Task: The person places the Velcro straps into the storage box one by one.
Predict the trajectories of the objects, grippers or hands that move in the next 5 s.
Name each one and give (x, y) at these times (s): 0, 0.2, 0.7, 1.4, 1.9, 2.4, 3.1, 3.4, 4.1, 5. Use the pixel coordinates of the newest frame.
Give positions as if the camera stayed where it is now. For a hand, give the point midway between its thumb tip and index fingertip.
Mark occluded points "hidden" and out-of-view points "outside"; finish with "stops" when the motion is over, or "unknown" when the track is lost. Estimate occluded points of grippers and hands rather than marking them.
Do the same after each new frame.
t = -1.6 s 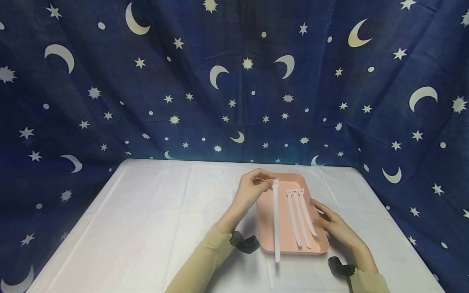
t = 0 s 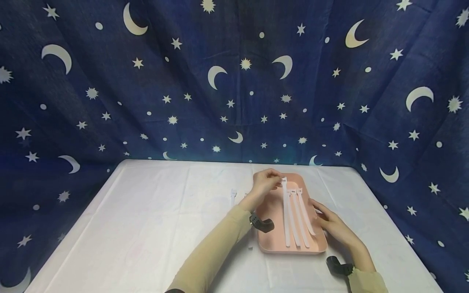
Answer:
left hand: (284, 178) (283, 180) (284, 187) (281, 190) (281, 191) (280, 188) (279, 183) (280, 182) (276, 186) (261, 190)

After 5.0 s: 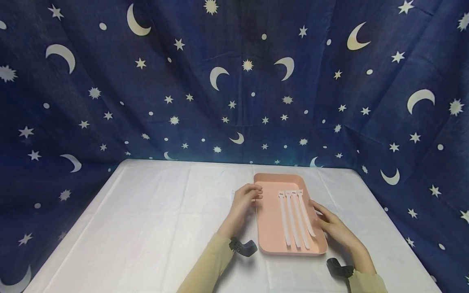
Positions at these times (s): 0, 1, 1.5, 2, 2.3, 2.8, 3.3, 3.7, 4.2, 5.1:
left hand: (261, 191) (238, 184) (232, 184) (229, 187) (229, 189) (232, 191) (234, 191) (234, 191) (235, 191) (235, 187)

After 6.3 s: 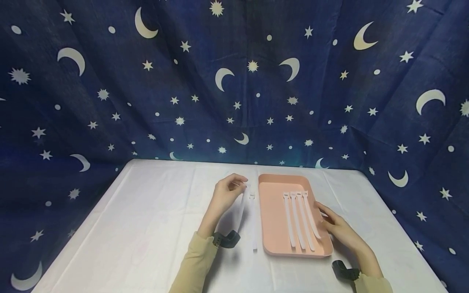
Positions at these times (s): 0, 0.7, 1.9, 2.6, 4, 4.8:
white Velcro strap: (241, 212) (251, 217) (282, 220) (284, 215) stops
left hand: (247, 184) (253, 182) (283, 183) (282, 181) (281, 187) (280, 188)

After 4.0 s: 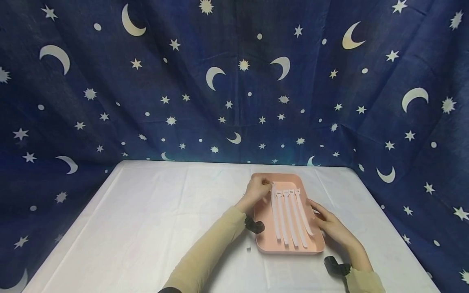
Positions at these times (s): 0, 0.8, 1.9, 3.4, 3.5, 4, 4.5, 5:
left hand: (274, 185) (272, 187) (276, 184) (251, 184) (249, 184) (241, 185) (240, 189) (243, 191)

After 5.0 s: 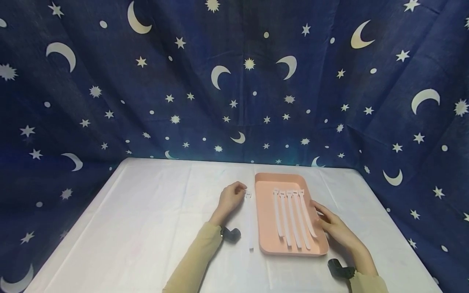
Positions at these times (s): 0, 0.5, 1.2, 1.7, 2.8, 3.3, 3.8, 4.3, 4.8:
left hand: (247, 191) (248, 193) (250, 191) (250, 190) (251, 186) (251, 184) (252, 182) stops

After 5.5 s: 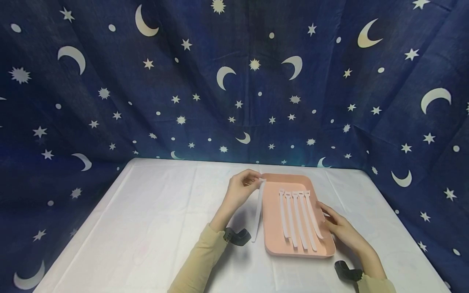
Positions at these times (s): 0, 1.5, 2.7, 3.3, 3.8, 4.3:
white Velcro strap: (259, 211) (274, 215) (277, 212) (274, 213) stops
left hand: (263, 179) (269, 179) (277, 181) (275, 184) stops

